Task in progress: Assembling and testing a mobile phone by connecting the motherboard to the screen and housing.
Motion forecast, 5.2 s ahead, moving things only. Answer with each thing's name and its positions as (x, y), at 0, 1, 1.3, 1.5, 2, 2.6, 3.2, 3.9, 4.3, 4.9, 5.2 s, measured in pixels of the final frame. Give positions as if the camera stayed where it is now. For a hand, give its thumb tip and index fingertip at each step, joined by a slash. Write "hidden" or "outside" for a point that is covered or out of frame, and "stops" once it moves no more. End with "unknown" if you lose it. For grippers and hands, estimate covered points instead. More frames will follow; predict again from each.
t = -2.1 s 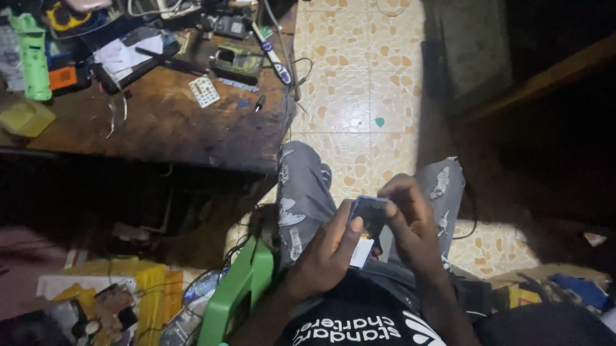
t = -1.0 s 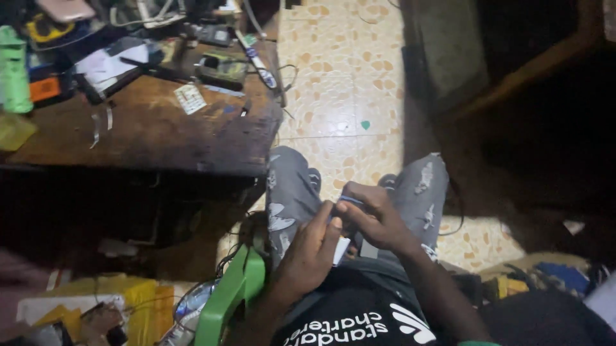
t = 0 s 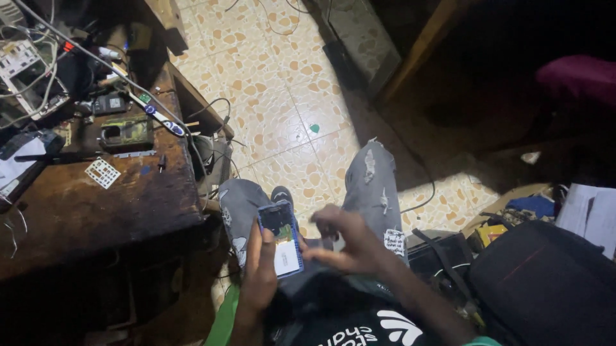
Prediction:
blue phone body with screen and circuit board: (281, 239) (292, 251) (287, 248) (281, 251) (207, 262) (154, 257) (152, 261) (135, 259) (141, 261) (145, 258) (149, 256)
white keypad membrane: (102, 173) (102, 173) (102, 173) (102, 173) (102, 173) (105, 173) (119, 173) (164, 265) (152, 276) (154, 273) (158, 271)
left hand: (269, 232)/(276, 211) (269, 246)/(277, 216) (258, 243)/(275, 211) (255, 247)/(281, 215) (199, 267)/(185, 252) (147, 268)/(141, 249) (149, 275)/(135, 256) (142, 281)/(118, 248) (142, 270)/(113, 250) (153, 262)/(136, 238) (152, 263)/(132, 242)
right hand: (305, 256)/(306, 228) (305, 228)/(304, 230) (294, 223)/(293, 216) (291, 221)/(293, 218) (148, 178)/(129, 167) (114, 175)/(108, 165) (143, 172)/(131, 164) (172, 262)/(174, 252) (171, 257)/(180, 255) (165, 258)/(176, 257) (171, 255)/(182, 253)

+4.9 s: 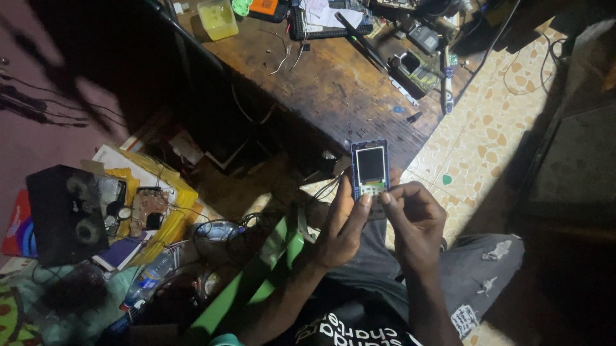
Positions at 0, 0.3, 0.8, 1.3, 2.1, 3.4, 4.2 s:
blue phone body with screen and circuit board: (371, 178) (372, 178) (373, 179) (377, 180) (381, 185) (392, 189) (402, 200)
white keypad membrane: (372, 197) (373, 197) (374, 198) (378, 200) (380, 207) (389, 211) (400, 225)
left hand: (394, 195)/(381, 159) (392, 195)/(378, 159) (390, 195)/(375, 160) (386, 194)/(371, 161) (384, 194)/(376, 163) (386, 211)/(373, 179) (390, 235)/(394, 221)
right hand: (377, 192)/(380, 197) (378, 192)/(381, 197) (381, 193)/(388, 199) (387, 192)/(394, 200) (388, 199)/(379, 202) (405, 195)/(387, 211) (407, 242)/(405, 234)

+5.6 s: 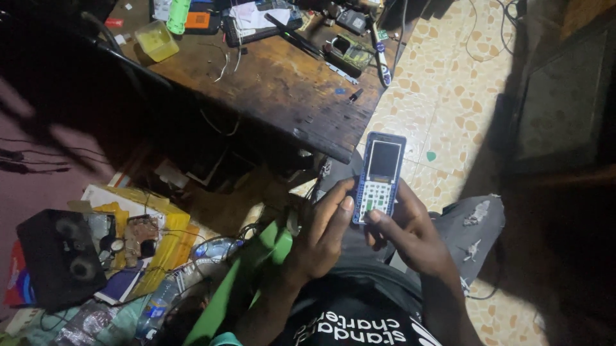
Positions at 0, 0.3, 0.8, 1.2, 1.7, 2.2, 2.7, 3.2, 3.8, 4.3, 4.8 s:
blue phone body with screen and circuit board: (379, 180) (386, 184) (388, 188) (405, 191) (408, 202) (428, 209) (568, 219) outside (562, 222) outside (600, 195)
white keypad membrane: (375, 201) (383, 206) (384, 210) (399, 213) (402, 222) (423, 227) (558, 235) (606, 248) (548, 234) (609, 219) (595, 209)
left hand: (355, 198)/(360, 177) (370, 223)/(372, 189) (364, 224)/(370, 193) (385, 223)/(390, 197) (388, 211)/(392, 190) (413, 173)/(461, 198) (567, 184)/(599, 218) outside (572, 186)/(597, 220) outside (596, 162)/outside
right hand: (376, 215)/(363, 185) (383, 218)/(373, 181) (384, 224)/(375, 185) (397, 226)/(390, 187) (397, 235)/(395, 199) (418, 238)/(413, 213) (590, 224)/(553, 239) (605, 238)/(589, 227) outside outside outside

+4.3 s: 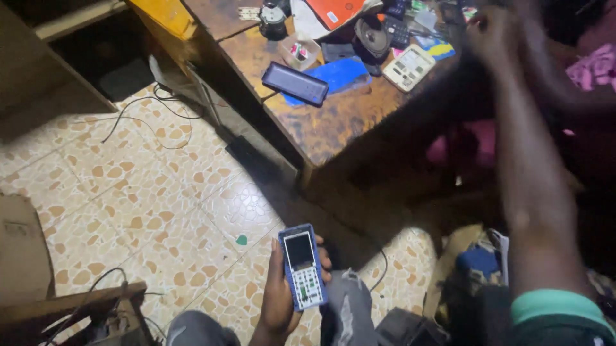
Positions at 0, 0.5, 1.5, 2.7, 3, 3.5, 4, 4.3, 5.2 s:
blue phone body with screen and circuit board: (303, 267) (295, 254) (316, 278) outside outside outside outside outside outside
white keypad membrane: (308, 287) (302, 271) (320, 302) hidden hidden hidden hidden outside outside
left hand: (274, 244)/(321, 243) (265, 236)/(308, 230) (290, 246)/(338, 250) outside outside outside outside outside outside
right hand: (474, 26)/(476, 27) (440, 8)/(459, 3) unknown

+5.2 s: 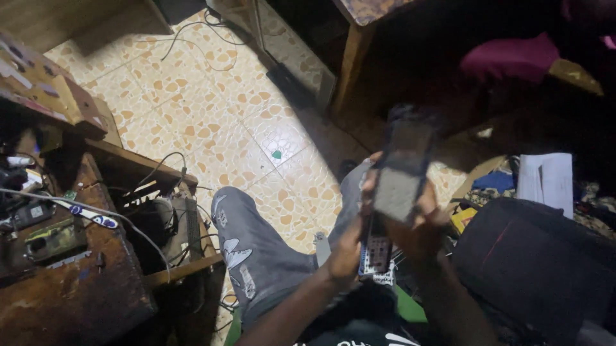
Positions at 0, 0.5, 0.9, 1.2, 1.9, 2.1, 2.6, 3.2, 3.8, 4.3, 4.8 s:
blue phone body with screen and circuit board: (374, 242) (324, 228) (331, 218) (349, 217) (341, 213) (343, 209) (347, 200) (339, 195) (311, 188) (193, 263) (144, 328)
white keypad membrane: (373, 261) (329, 247) (340, 237) hidden hidden hidden hidden hidden hidden hidden hidden
dark phone front cover with keypad: (404, 165) (405, 276) (372, 210) (350, 215) (344, 211) (347, 208) (350, 199) (341, 194) (313, 187) (193, 263) (143, 330)
left hand: (362, 209)/(391, 195) (295, 202)/(342, 199) (295, 202)/(349, 185) (319, 204)/(350, 183) (319, 210)/(320, 188) (320, 192)/(334, 162) (332, 185)/(345, 174) (309, 178)/(332, 177) (280, 160)/(287, 162) (161, 250)/(145, 235) (103, 325)/(124, 302)
right hand: (437, 218)/(380, 161) (461, 307)/(369, 276) (369, 250)/(378, 207) (346, 244)/(366, 204) (343, 244)/(357, 201) (347, 233)/(352, 193) (350, 216)/(351, 201) (330, 205)/(341, 196) (320, 212)/(327, 200) (229, 263)/(238, 260) (176, 331)/(193, 328)

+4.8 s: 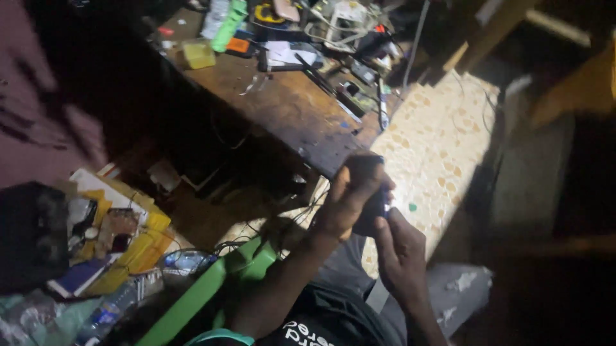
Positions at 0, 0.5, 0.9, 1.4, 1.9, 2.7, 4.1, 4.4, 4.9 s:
blue phone body with screen and circuit board: (371, 196) (370, 183) (425, 208) (500, 260) (556, 275) outside outside outside outside
dark phone front cover with keypad: (369, 196) (367, 183) (422, 212) (497, 263) (552, 271) outside outside outside outside
left hand: (379, 171)/(379, 172) (364, 150)/(377, 180) (430, 190)/(430, 200) (507, 243)/(498, 258) (561, 228)/(559, 268) outside outside outside outside
right hand: (380, 221)/(377, 231) (365, 219)/(374, 236) (435, 213)/(437, 227) (513, 265)/(500, 278) (540, 303)/(531, 310) outside outside outside outside

